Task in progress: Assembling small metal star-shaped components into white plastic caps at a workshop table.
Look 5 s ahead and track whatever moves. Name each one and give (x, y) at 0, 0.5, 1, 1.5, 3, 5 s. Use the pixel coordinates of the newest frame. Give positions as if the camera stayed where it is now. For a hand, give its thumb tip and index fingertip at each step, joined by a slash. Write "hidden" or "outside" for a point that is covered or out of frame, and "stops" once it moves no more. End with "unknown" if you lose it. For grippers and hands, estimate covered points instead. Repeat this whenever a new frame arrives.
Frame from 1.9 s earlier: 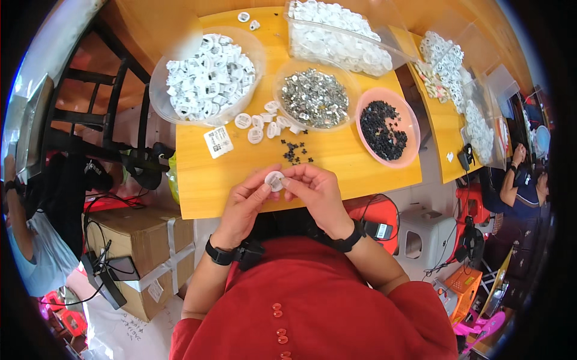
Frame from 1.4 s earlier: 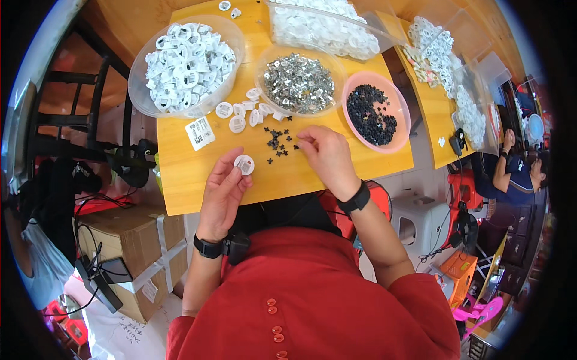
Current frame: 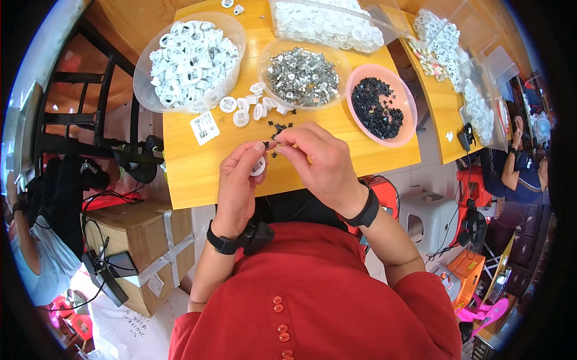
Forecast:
white plastic cap: (257, 166) (263, 171) (259, 167) (265, 153) (260, 129) hidden
left hand: (258, 147)/(269, 146) (264, 152)/(271, 152) (268, 153)/(269, 152) (251, 152)/(261, 135) (254, 130)/(255, 118) (230, 122)/(234, 112)
right hand: (284, 150)/(287, 145) (286, 158)/(283, 147) (286, 160)/(286, 155) (284, 156)/(289, 152) (290, 156)/(289, 142) (308, 77)/(305, 76)

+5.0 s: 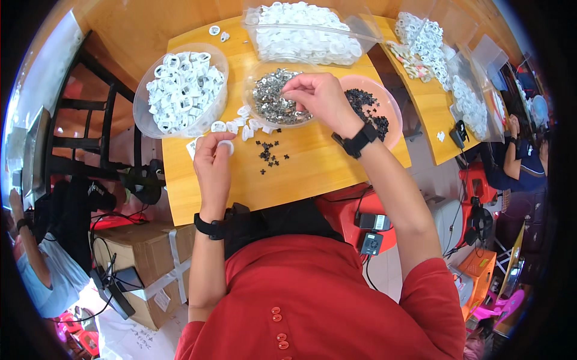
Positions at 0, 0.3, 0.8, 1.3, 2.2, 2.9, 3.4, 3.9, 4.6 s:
white plastic cap: (225, 148) (246, 142) (236, 141) (240, 148) (247, 160) (247, 162) (247, 164) (254, 161) (252, 167)
small silver metal clip: (281, 94) (266, 109) (272, 114) (282, 104) (268, 138) (270, 149) (260, 158) (259, 158) (251, 167)
left hand: (221, 144)/(225, 134) (245, 122)/(254, 121) (253, 121)/(256, 121) (264, 119)/(264, 116) (265, 146)/(268, 142) (262, 156)/(262, 151) (248, 161)/(251, 145) (253, 171)/(251, 146) (234, 162)/(255, 157)
right hand: (288, 96)/(286, 95) (277, 109)/(273, 105) (283, 115)/(279, 114) (294, 112)/(288, 101) (276, 137)/(273, 137) (286, 152)/(279, 146) (266, 167)/(267, 165) (267, 162)/(266, 160) (268, 174)/(262, 166)

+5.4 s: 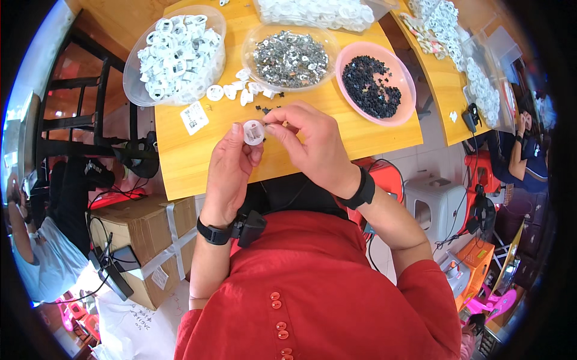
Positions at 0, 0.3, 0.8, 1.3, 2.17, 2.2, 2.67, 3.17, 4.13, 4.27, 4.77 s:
white plastic cap: (253, 132) (250, 131) (239, 124) (235, 124) (237, 130) (237, 131) (239, 142) (232, 147) (271, 148) (271, 148) (264, 147)
small silver metal clip: (254, 133) (251, 131) (241, 125) (239, 127) (240, 134) (240, 135) (242, 146) hidden hidden hidden hidden
left hand: (232, 124)/(257, 127) (232, 123)/(251, 121) (230, 127)/(240, 106) (229, 126)/(236, 106) (231, 131)/(243, 114) (229, 133)/(242, 116) (230, 142)/(243, 130) (223, 144)/(235, 134) (266, 133)/(275, 134) (265, 132)/(272, 135) (256, 131)/(267, 137)
right hand: (274, 130)/(271, 122) (259, 127)/(258, 124) (249, 122)/(249, 123) (246, 124)/(247, 125) (247, 136)/(251, 134) (246, 138)/(251, 136) (249, 150)/(254, 147) (274, 141)/(275, 134) (286, 136)/(283, 129) (285, 137)/(281, 128) (285, 130)/(282, 124)

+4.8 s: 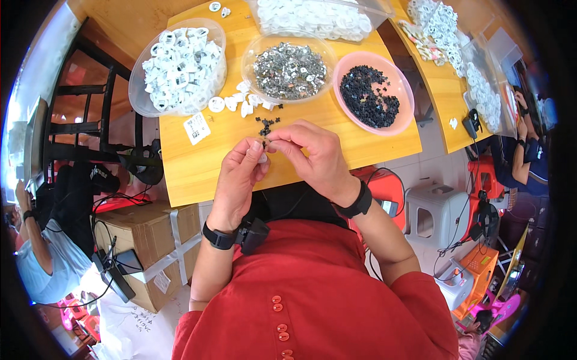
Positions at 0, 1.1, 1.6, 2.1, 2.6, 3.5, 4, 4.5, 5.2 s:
white plastic cap: (268, 105) (268, 105) (268, 105) (268, 105) (268, 105) (268, 105) (268, 105) (262, 117) (252, 135)
small black star piece: (265, 143) (268, 150) (275, 136) (264, 146) hidden hidden hidden hidden hidden
left hand: (255, 142)/(265, 147) (261, 148)/(268, 158) (249, 141)/(267, 132) (252, 149)/(265, 134) (264, 159)/(262, 137) (264, 167)/(265, 148) (155, 47)/(158, 39) (251, 132)/(245, 117) (249, 137)/(251, 124)
right hand: (282, 141)/(279, 135) (281, 153)/(285, 150) (283, 143)/(286, 141) (272, 149)/(276, 143) (272, 153)/(273, 152) (269, 164)/(268, 160) (292, 128)/(291, 119) (274, 119)/(270, 108) (261, 143)/(257, 130)

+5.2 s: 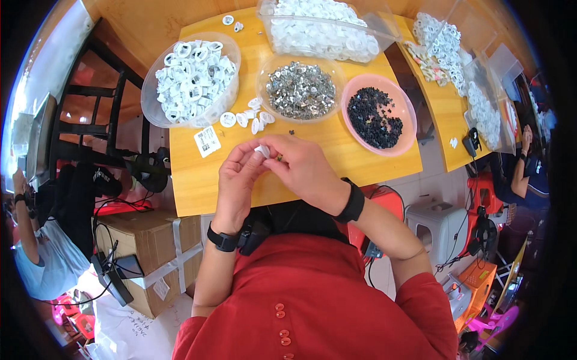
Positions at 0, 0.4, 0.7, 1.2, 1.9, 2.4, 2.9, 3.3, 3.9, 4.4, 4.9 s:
white plastic cap: (262, 152) (256, 156) (257, 159) (246, 165) (254, 168) (274, 173) (281, 173) (274, 167) (263, 156) (259, 171) (259, 172)
bunch of small silver metal clips: hidden hidden hidden hidden (309, 94) (320, 113) (318, 142) stops
small silver metal clip: hidden hidden hidden hidden hidden hidden (305, 145) (305, 145) (286, 143) (282, 157) (290, 157)
left hand: (258, 153)/(261, 141) (244, 158)/(253, 142) (247, 162)/(255, 145) (233, 163)/(245, 151) (244, 163)/(259, 154) (271, 166)/(283, 161) (294, 173)/(297, 168) (300, 146)/(299, 139) (281, 146)/(285, 147) (271, 156)/(275, 161) (278, 159)/(284, 158)
right hand: (271, 160)/(268, 147) (271, 167)/(270, 152) (268, 170)/(268, 164) (323, 117)/(324, 115) (308, 91)/(307, 88) (320, 114)/(317, 110) (330, 139)/(324, 134) (331, 149)/(329, 142) (324, 151)/(326, 146) (295, 165)/(297, 156) (298, 159)/(296, 160)

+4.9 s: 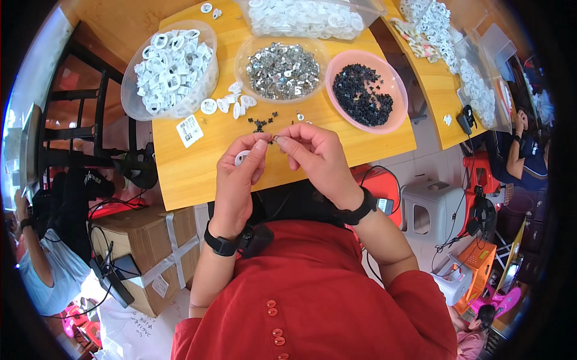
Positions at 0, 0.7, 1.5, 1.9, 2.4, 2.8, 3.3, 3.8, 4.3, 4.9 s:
white plastic cap: (243, 158) (238, 162) (250, 157) (259, 153) (259, 160) (261, 159) (260, 158) (256, 142) (246, 140) (245, 153)
small silver metal clip: (273, 139) (271, 145) (271, 142) (270, 149) (261, 159) (262, 158) (263, 158) (258, 143) (249, 144) (247, 157)
left hand: (261, 143)/(267, 141) (260, 149)/(263, 143) (244, 139)/(264, 142) (237, 139)/(262, 142) (243, 138)/(269, 150) (245, 138)/(263, 150) (243, 137)/(263, 141) (245, 145)/(253, 128) (239, 142)/(244, 124) (239, 154)/(251, 141)
right hand: (282, 141)/(281, 143) (284, 146)/(288, 142) (281, 149)/(285, 144) (283, 154)/(281, 148) (280, 166)/(272, 160) (277, 169)/(271, 163) (269, 157)/(270, 153) (266, 142)/(264, 142) (256, 146)/(256, 145) (255, 162)/(257, 158)

